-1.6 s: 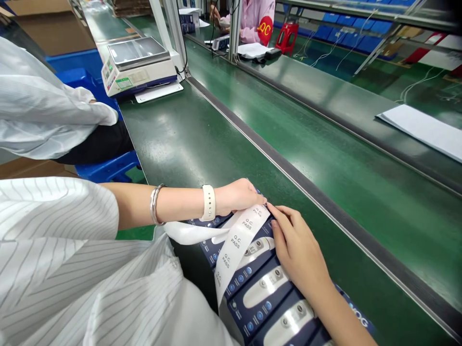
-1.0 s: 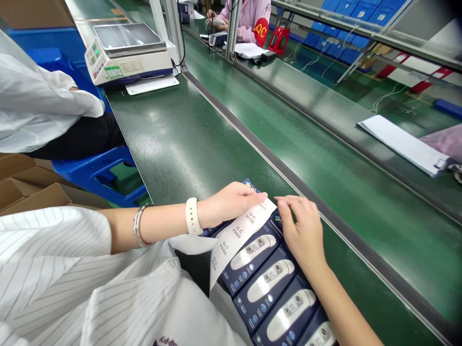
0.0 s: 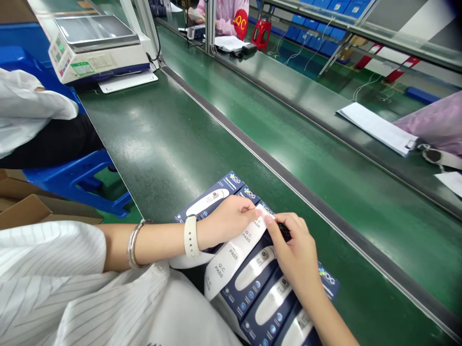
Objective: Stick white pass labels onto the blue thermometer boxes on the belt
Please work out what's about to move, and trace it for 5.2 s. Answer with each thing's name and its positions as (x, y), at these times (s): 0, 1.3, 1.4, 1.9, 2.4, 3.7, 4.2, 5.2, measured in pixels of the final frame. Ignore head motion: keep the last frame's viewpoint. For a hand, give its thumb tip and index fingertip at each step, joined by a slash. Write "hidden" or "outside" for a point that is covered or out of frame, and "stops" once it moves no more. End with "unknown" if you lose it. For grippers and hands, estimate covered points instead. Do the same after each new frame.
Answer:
white QC pass label strip: (235, 250) (238, 249) (240, 250) (243, 261) (252, 260) (220, 229) (213, 230) (228, 255)
left hand: (265, 210)/(251, 222) (265, 203)/(254, 220) (269, 207)/(260, 224) (282, 227)/(275, 230) (276, 223)/(257, 236) (249, 193)/(240, 200) (244, 190)/(231, 204) (269, 211)/(245, 223)
right hand: (269, 220)/(271, 226) (275, 216)/(273, 204) (276, 225)/(277, 207) (282, 242)/(280, 232) (313, 258)/(308, 247) (253, 218)/(248, 196) (247, 202)/(246, 199) (263, 226)/(262, 237)

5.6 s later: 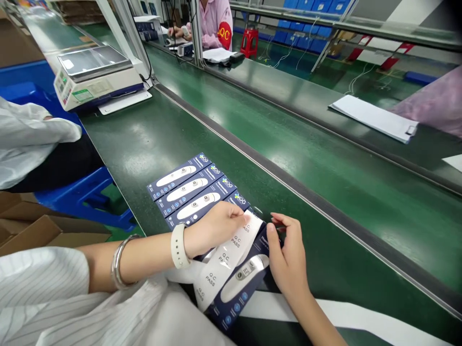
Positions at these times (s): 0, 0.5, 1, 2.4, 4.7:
white QC pass label strip: (230, 254) (227, 254) (225, 255) (250, 277) hidden
left hand: (255, 216)/(239, 230) (257, 211)/(243, 224) (249, 208)/(240, 226) (282, 235)/(277, 253) unknown
right hand: (272, 228)/(271, 216) (266, 235)/(255, 220) (262, 221)/(260, 214) (287, 255)/(284, 233) (167, 140)/(172, 128)

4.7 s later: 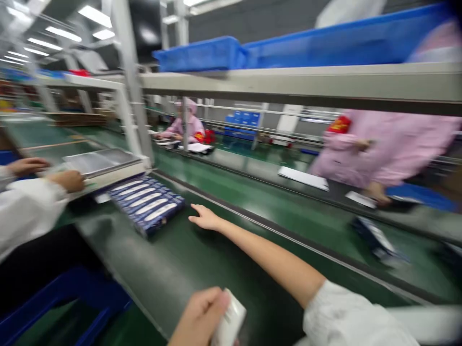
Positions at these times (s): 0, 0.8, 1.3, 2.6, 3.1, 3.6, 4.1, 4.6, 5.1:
white QC pass label strip: hidden (292, 255) (305, 261) (304, 266) (305, 267) stops
row of blue thermometer boxes: (374, 240) (369, 225) (418, 243) outside outside outside outside outside outside
right hand: (190, 219)/(190, 207) (370, 240)/(382, 241) (403, 252)/(430, 256) (449, 277)/outside (458, 281)/outside (459, 283)/outside (447, 278)/outside (460, 285)/outside (461, 286)/outside

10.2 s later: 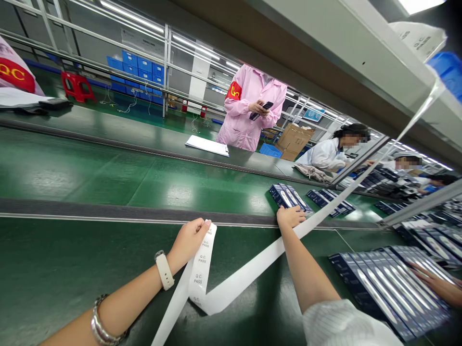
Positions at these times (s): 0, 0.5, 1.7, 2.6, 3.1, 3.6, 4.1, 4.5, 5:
white QC pass label strip: (202, 260) (203, 261) (203, 260) (203, 261) (203, 262) (203, 262) (202, 259) (192, 233) (194, 219)
row of blue thermometer boxes: (290, 199) (290, 199) (301, 199) (297, 198) (294, 197) (291, 196) (286, 194) (278, 197) (260, 197)
left hand: (210, 221)/(200, 235) (211, 221)/(202, 236) (211, 222)/(201, 236) (211, 222)/(201, 236) (211, 222)/(201, 236) (211, 222)/(202, 236) (209, 219)/(199, 233) (192, 208)/(184, 226) (198, 188)/(189, 202)
right hand: (287, 205)/(297, 207) (286, 206)/(297, 206) (286, 205)/(297, 206) (283, 205)/(296, 205) (285, 205)/(295, 205) (280, 203)/(297, 202) (292, 197)/(302, 198) (298, 189)/(306, 195) (277, 188)/(289, 195)

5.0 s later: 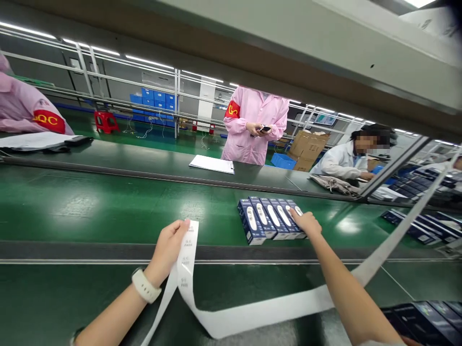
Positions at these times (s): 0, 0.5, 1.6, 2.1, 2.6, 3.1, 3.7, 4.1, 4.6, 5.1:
white QC pass label strip: (187, 261) (188, 249) (181, 253) (178, 256) (168, 252) (146, 295) hidden hidden hidden hidden
row of blue thermometer boxes: (272, 219) (234, 222) (222, 222) (219, 223) (212, 224) (207, 257) outside outside outside outside
left hand: (192, 221)/(183, 238) (199, 215)/(197, 225) (186, 216)/(183, 228) (183, 217)/(181, 228) (178, 215)/(181, 215) (158, 244)/(164, 249) outside outside unknown
right hand: (291, 208)/(308, 216) (254, 213)/(265, 215) (226, 201)/(230, 201) (212, 196)/(213, 192) (241, 218)/(242, 210) (241, 244)/(240, 231) outside/(271, 314) outside/(275, 333) outside (190, 335)/(201, 302)

